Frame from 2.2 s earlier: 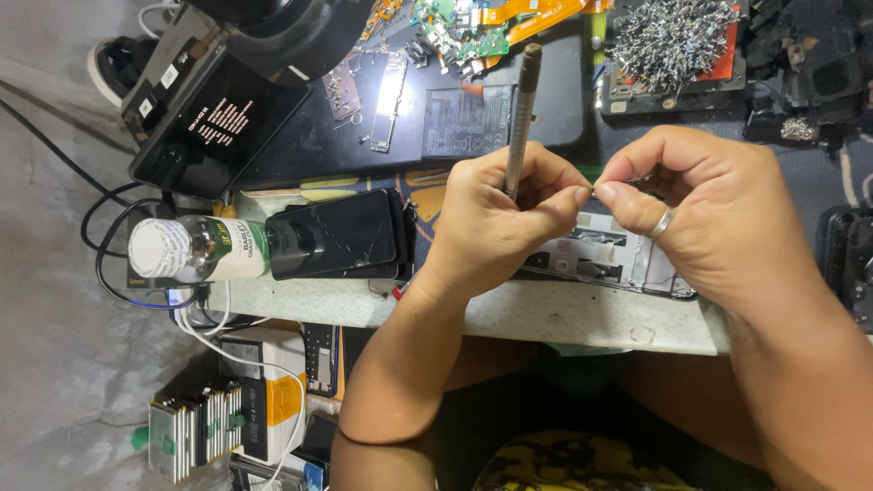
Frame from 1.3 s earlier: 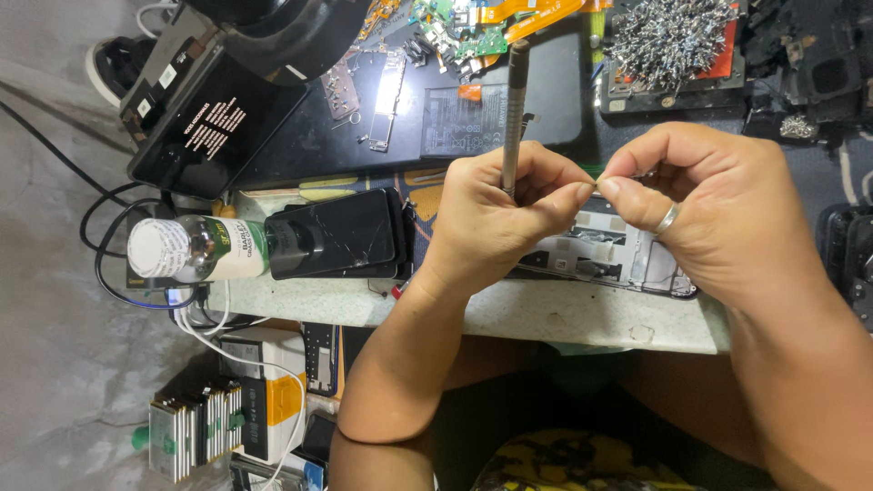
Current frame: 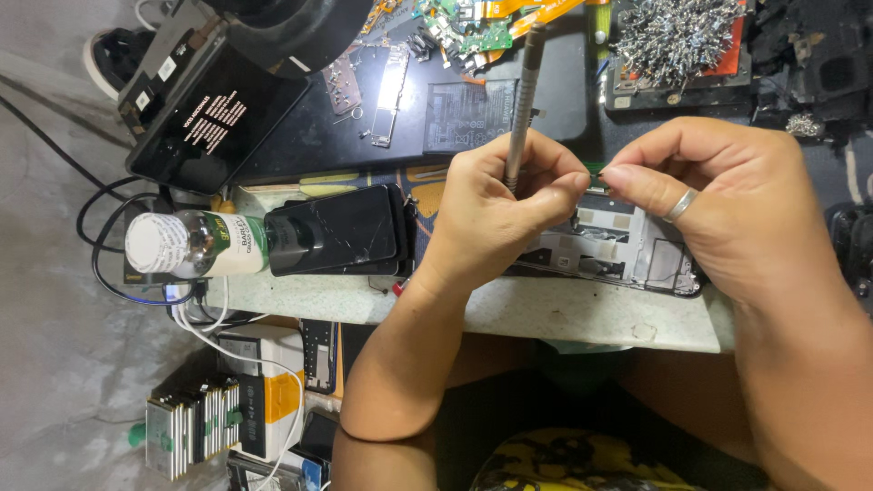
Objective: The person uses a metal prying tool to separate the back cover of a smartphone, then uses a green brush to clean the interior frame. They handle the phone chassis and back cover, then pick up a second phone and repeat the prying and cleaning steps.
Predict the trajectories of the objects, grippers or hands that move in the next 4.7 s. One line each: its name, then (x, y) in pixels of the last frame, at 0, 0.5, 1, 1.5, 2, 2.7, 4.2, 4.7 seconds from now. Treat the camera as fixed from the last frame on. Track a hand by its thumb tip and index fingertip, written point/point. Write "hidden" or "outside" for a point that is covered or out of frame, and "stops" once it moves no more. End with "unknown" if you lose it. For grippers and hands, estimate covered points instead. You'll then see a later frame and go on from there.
metal prying knife: (524, 109) (534, 112) (538, 112) (531, 112) (533, 111) (519, 109) (543, 116) (544, 118)
right hand: (616, 179)/(615, 172) (614, 184)/(616, 177) (613, 188)/(611, 182) (612, 187)/(614, 180) (613, 188)/(611, 181) (619, 180)/(614, 165) (603, 196)/(602, 184) (608, 197)/(607, 185)

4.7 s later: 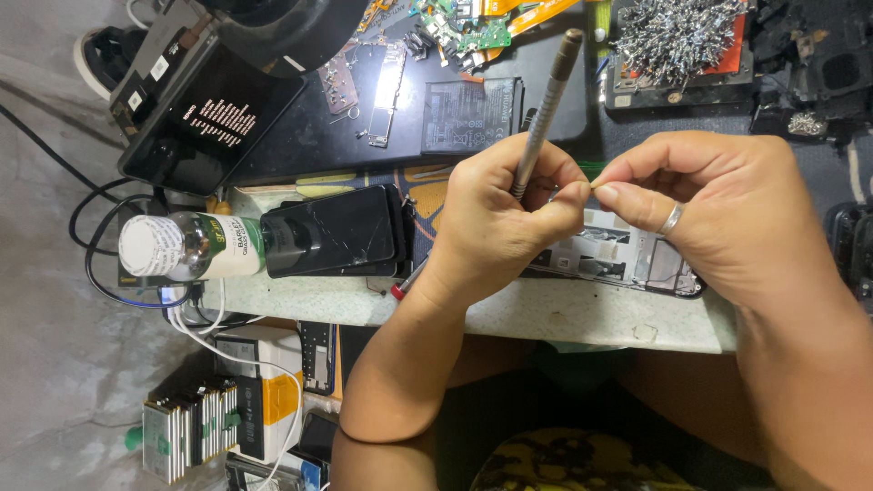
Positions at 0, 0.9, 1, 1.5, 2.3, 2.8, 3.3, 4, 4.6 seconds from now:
metal prying knife: (543, 117) (526, 127) (532, 133) (448, 152) (403, 60) (349, 393) (434, 330) (517, 310) (476, 316)
silver phone midframe: (604, 248) (604, 248) (604, 248) (604, 248) (604, 248) (604, 248) (566, 243) (590, 251) (612, 250)
tiny phone component: (591, 188) (599, 173) (594, 165) (593, 156) hidden hidden hidden hidden hidden
left hand: (584, 195)/(572, 192) (583, 183)/(575, 166) (582, 172)/(571, 159) (379, 130)/(383, 90) (367, 72)/(375, 61) (383, 367)/(432, 281) (485, 269)/(475, 251) (530, 290)/(526, 285) (512, 293)/(484, 282)
right hand: (608, 197)/(606, 184) (627, 179)/(628, 169) (623, 174)/(622, 161) (602, 165)/(608, 153) (658, 138)/(676, 156) (571, 276)/(584, 234) (553, 296)/(561, 250) (672, 332)/(676, 262) (698, 263)/(716, 238)

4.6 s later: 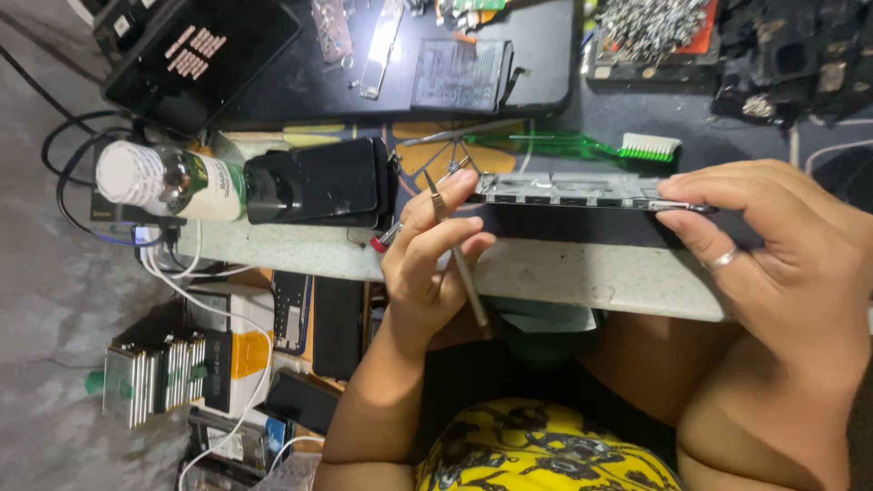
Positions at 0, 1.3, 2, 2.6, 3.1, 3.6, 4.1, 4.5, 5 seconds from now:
metal prying knife: (457, 252) (402, 251) (413, 259) (391, 280) (414, 253) (467, 261) (526, 271) (580, 280) (539, 309)
silver phone midframe: (589, 192) (561, 192) (557, 194) (533, 209) (564, 188) (648, 160) (649, 136) (646, 142) (687, 146)
left hand: (493, 234)/(468, 218) (456, 212)/(411, 218) (458, 212)/(424, 218) (427, 230)/(399, 236) (453, 210)/(429, 215) (537, 268)/(520, 283) (601, 288)/(605, 294) (594, 288)/(597, 291) (605, 286)/(564, 271)
right hand: (664, 209)/(681, 184) (654, 196)/(693, 143) (655, 184)/(688, 171) (610, 202)/(635, 167) (643, 189)/(668, 166) (728, 139)/(797, 64) (698, 139)/(682, 95) (699, 134)/(679, 99) (756, 122)/(748, 120)

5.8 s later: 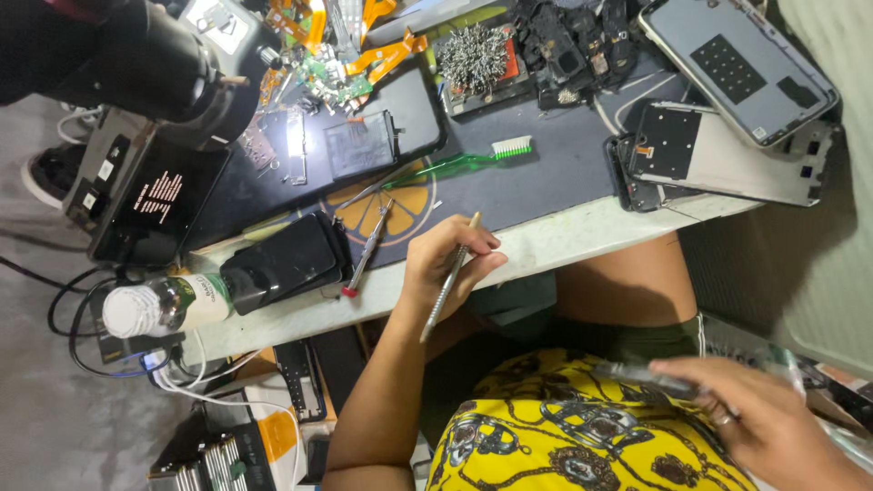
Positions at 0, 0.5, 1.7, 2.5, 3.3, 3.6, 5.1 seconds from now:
metal prying knife: (449, 280) (461, 284) (456, 280) (455, 287) (465, 285) (468, 282) (485, 299)
gold phone back cover: (737, 65) (737, 65) (714, 51) (731, 12) hidden hidden hidden
blue-black Vivo phone: (730, 154) (730, 154) (730, 154) (730, 154) (730, 154) (730, 154) (559, 176)
left hand: (504, 256)/(483, 247) (506, 260)/(486, 254) (502, 252)/(478, 248) (501, 260)/(477, 253) (513, 255)/(489, 249) (512, 254)/(489, 249) (513, 279)/(497, 265)
right hand: (715, 406)/(664, 355) (696, 82)/(702, 27) (703, 102)/(740, 70) (695, 48)/(681, 27) (734, 13)/outside (701, 59)/outside (607, 141)/(535, 114)

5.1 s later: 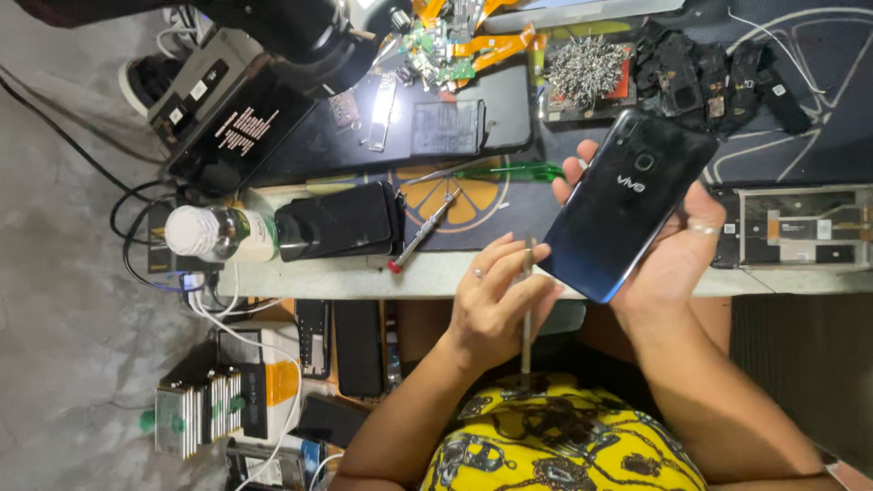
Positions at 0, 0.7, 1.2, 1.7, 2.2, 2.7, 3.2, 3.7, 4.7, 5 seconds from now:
metal prying knife: (528, 307) (460, 279) (453, 268) (439, 278) (446, 278) (468, 275) (414, 296) (401, 282) (442, 251) (438, 257)
blue-black Vivo phone: (626, 205) (566, 200) (565, 203) (540, 236) (547, 239) (550, 235) (556, 235) (535, 211) (552, 221) (554, 222)
left hand: (560, 294)/(551, 276) (499, 246)/(486, 219) (485, 236)/(468, 204) (466, 246)/(451, 219) (473, 241)/(453, 214) (484, 242)/(477, 223) (441, 262)/(424, 225) (438, 264)/(437, 229) (509, 242)/(490, 233) (506, 240)/(487, 232)
right hand: (699, 180)/(626, 136) (617, 218)/(675, 169) (646, 209)/(665, 186) (800, 193)/(748, 206) (858, 134)/(838, 154) (762, 88)/(736, 97) (574, 294)/(572, 239) (560, 227)/(573, 207) (574, 223)/(590, 209) (578, 224)/(593, 218)

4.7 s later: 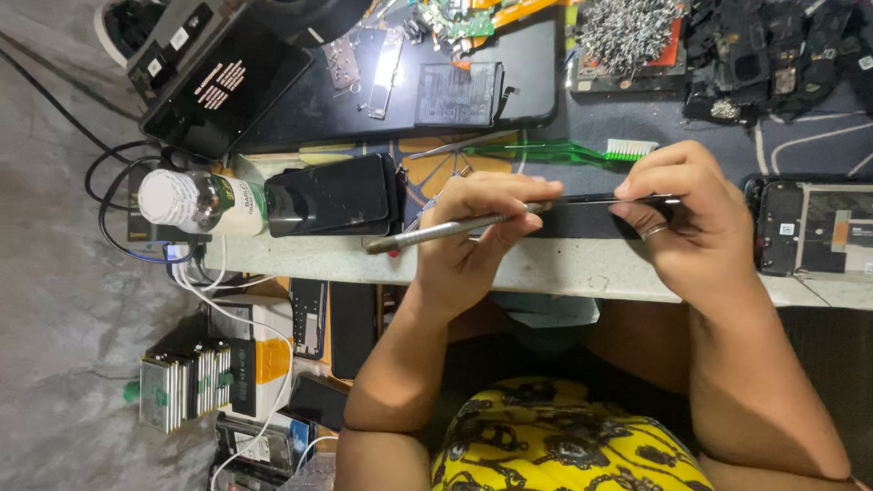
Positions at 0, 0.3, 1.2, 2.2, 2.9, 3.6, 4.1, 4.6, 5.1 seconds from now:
metal prying knife: (457, 228) (452, 234) (475, 236) (468, 312) (433, 261) (462, 253) (460, 261) (458, 270) (486, 280)
blue-black Vivo phone: (587, 202) (588, 204) (592, 209) (554, 232) (592, 190) (599, 181) (596, 192) (591, 201) (593, 203)
left hand: (535, 222)/(513, 210) (531, 220)/(510, 209) (548, 231)/(533, 222) (517, 295)/(499, 281) (492, 229)/(468, 225) (515, 223)/(500, 222) (514, 234)/(499, 229) (516, 252)/(498, 243) (547, 251)/(538, 253)
right hand: (610, 207)/(631, 191) (614, 209)/(633, 202) (623, 213)/(631, 207) (537, 324)/(571, 221) (614, 200)/(645, 185) (610, 177)/(659, 145) (617, 197)/(657, 178) (630, 209)/(662, 184) (645, 210)/(665, 186)

